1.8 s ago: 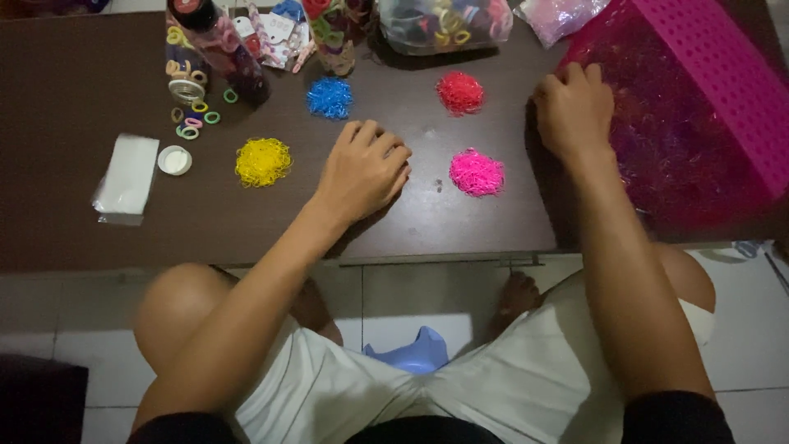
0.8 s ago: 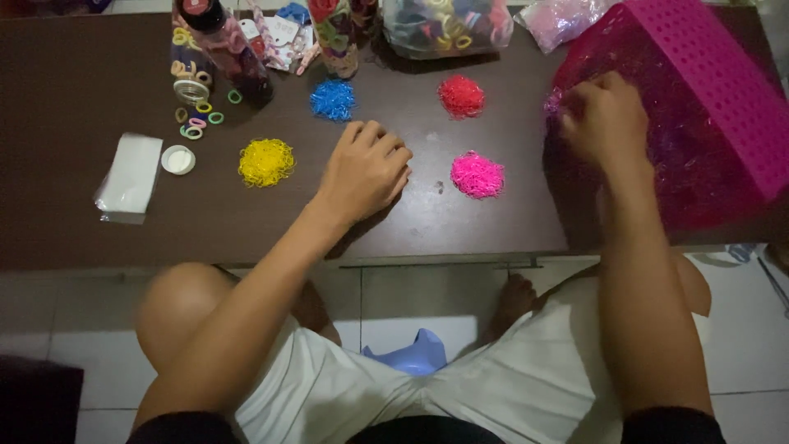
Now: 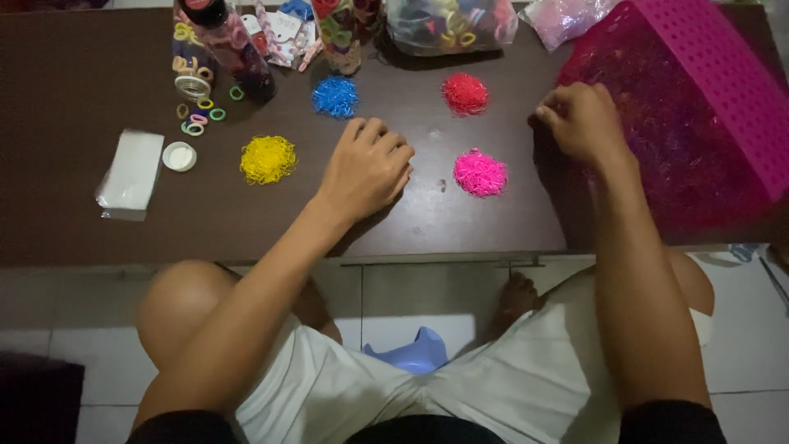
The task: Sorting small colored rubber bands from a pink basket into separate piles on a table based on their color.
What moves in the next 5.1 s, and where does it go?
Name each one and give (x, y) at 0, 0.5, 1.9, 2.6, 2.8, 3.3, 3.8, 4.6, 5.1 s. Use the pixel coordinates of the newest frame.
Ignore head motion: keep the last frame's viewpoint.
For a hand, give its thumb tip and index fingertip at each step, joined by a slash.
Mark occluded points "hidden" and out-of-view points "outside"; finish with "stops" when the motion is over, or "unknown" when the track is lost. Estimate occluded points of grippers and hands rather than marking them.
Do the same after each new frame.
small pink rubber band: hidden hidden hidden hidden (552, 113) (494, 153) hidden hidden hidden
left hand: (408, 164)/(402, 156) (408, 165)/(404, 157) (457, 241)/(454, 229) (456, 243)/(453, 231) (456, 242)/(453, 231) (459, 241)/(454, 231) (455, 240)/(457, 227) (459, 235)/(452, 230) (444, 182)/(439, 156)
right hand: (539, 109)/(539, 113) (524, 131)/(533, 119) (547, 140)/(548, 128) (546, 128)/(555, 118) (554, 121)/(559, 113) (500, 153)/(499, 147) (443, 185)/(449, 152) (536, 103)/(539, 98) (467, 169)/(470, 158)

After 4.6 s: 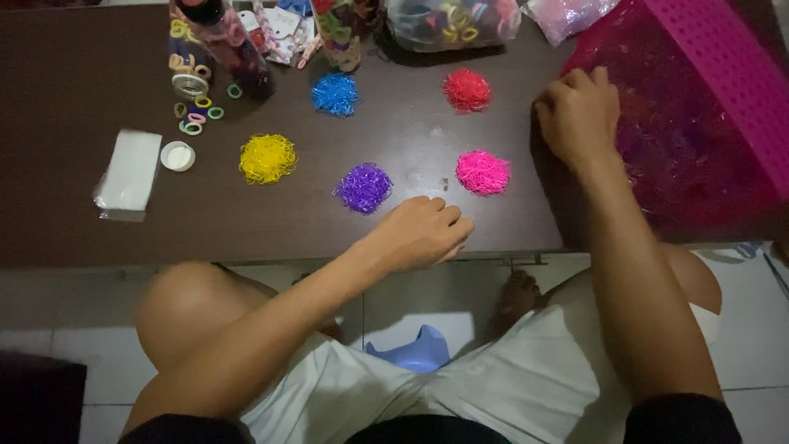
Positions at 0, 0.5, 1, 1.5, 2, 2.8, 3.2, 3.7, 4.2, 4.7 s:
small purple rubber band: hidden (462, 160) (447, 178) (359, 167) hidden hidden hidden hidden hidden hidden
small yellow rubber band: hidden hidden hidden hidden hidden hidden (554, 94) (444, 173) (409, 166) (267, 146)
left hand: (462, 234)/(454, 230) (447, 181)/(441, 155) (438, 183)/(433, 183) (354, 170)/(349, 170) (356, 171)/(353, 164) (360, 172)/(357, 156) (362, 170)/(361, 152) (441, 185)/(438, 178) (404, 180)/(405, 167) (261, 149)/(262, 146)
right hand: (541, 99)/(543, 94) (470, 168)/(473, 156) (445, 179)/(450, 167) (562, 101)/(565, 89) (557, 103)/(568, 95) (550, 104)/(555, 98) (558, 101)/(554, 88) (447, 179)/(447, 164) (442, 181)/(443, 172) (622, 115)/(605, 99)

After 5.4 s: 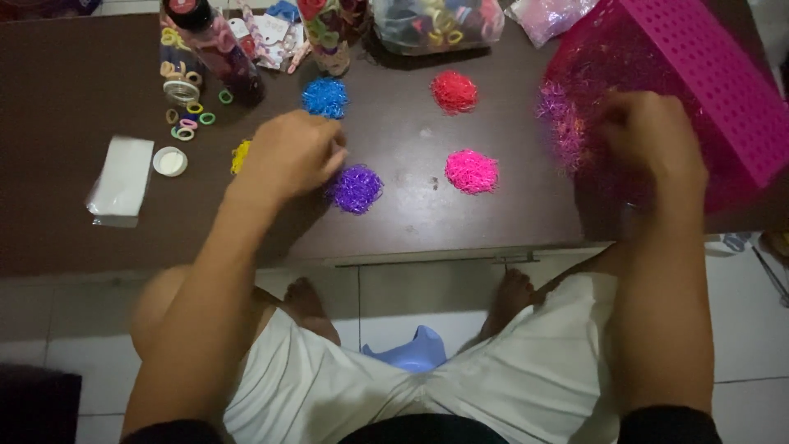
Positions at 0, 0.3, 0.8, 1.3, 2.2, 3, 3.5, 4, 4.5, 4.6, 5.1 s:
small blue rubber band: hidden hidden hidden hidden (551, 130) (444, 167) (415, 146) (317, 97) hidden hidden hidden
left hand: (340, 154)/(334, 145) (343, 157)/(337, 150) (342, 158)/(333, 147) (340, 157)/(333, 147) (343, 158)/(336, 147) (440, 168)/(441, 170) (414, 146)/(414, 146) (313, 98)/(308, 102) (312, 103)/(302, 114) (311, 101)/(300, 106) (311, 101)/(303, 95)
right hand: (612, 132)/(595, 115) (595, 130)/(592, 117) (577, 132)/(585, 125) (591, 130)/(586, 119) (556, 132)/(556, 132) (452, 169)/(451, 161) (464, 164)/(464, 156) (587, 110)/(577, 98) (589, 114)/(574, 102) (564, 127)/(562, 111) (555, 132)/(544, 126)

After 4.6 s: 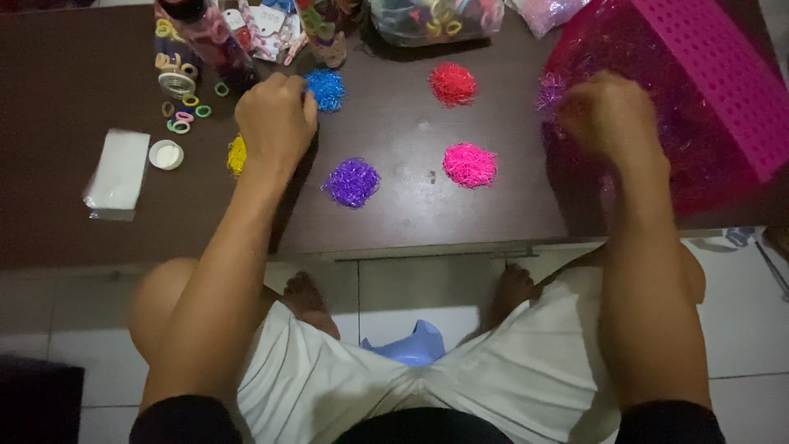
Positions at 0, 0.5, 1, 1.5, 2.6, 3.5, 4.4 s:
left hand: (307, 94)/(296, 99) (308, 93)/(298, 88) (313, 94)/(305, 83) (323, 101)/(315, 97) (414, 177)/(396, 161) (408, 175)/(400, 162) (360, 135)/(340, 156)
right hand: (564, 120)/(562, 104) (555, 126)/(544, 119) (527, 111)/(525, 105) (506, 71)/(496, 56) (546, 104)/(542, 99) (499, 136)/(498, 128) (583, 108)/(572, 99)

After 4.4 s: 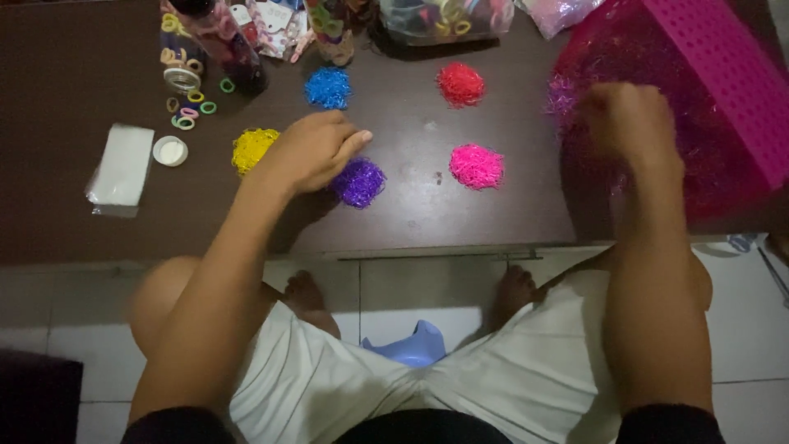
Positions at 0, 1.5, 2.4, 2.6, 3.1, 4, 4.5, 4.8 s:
small purple rubber band: hidden (425, 167) (364, 159) hidden hidden hidden hidden hidden
small yellow rubber band: hidden hidden hidden hidden (494, 142) (250, 136) hidden hidden
left hand: (367, 135)/(346, 156) (416, 170)/(420, 166) (359, 165)/(360, 152) (359, 159)/(357, 151) (407, 169)/(403, 156) (243, 139)/(226, 141) (313, 138)/(296, 137) (403, 210)/(401, 151)
right hand: (592, 111)/(581, 101) (443, 171)/(440, 160) (567, 139)/(571, 136) (564, 135)/(567, 133) (498, 150)/(504, 144) (561, 109)/(550, 91) (589, 110)/(575, 102) (577, 115)/(570, 113)

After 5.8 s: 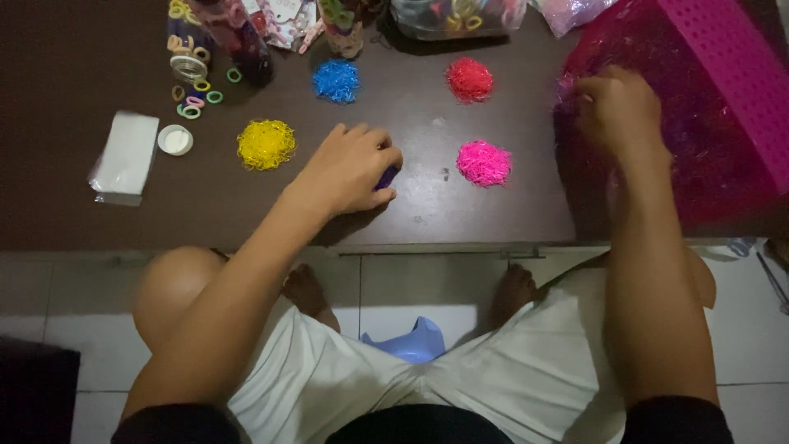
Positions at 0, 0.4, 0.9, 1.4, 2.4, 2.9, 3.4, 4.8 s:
small rubber band: hidden hidden hidden hidden hidden hidden (556, 86) (451, 151)
left hand: (395, 195)/(397, 164) (396, 194)/(395, 165) (395, 195)/(399, 149) (394, 194)/(399, 147) (393, 194)/(397, 147) (393, 195)/(397, 148) (403, 192)/(405, 143) (457, 164)/(453, 162)
right hand: (590, 101)/(573, 88) (608, 129)/(601, 111) (603, 122)/(594, 115) (604, 82)/(603, 86) (607, 86)/(603, 79) (606, 72)/(611, 79) (558, 85)/(556, 90) (448, 149)/(453, 148)

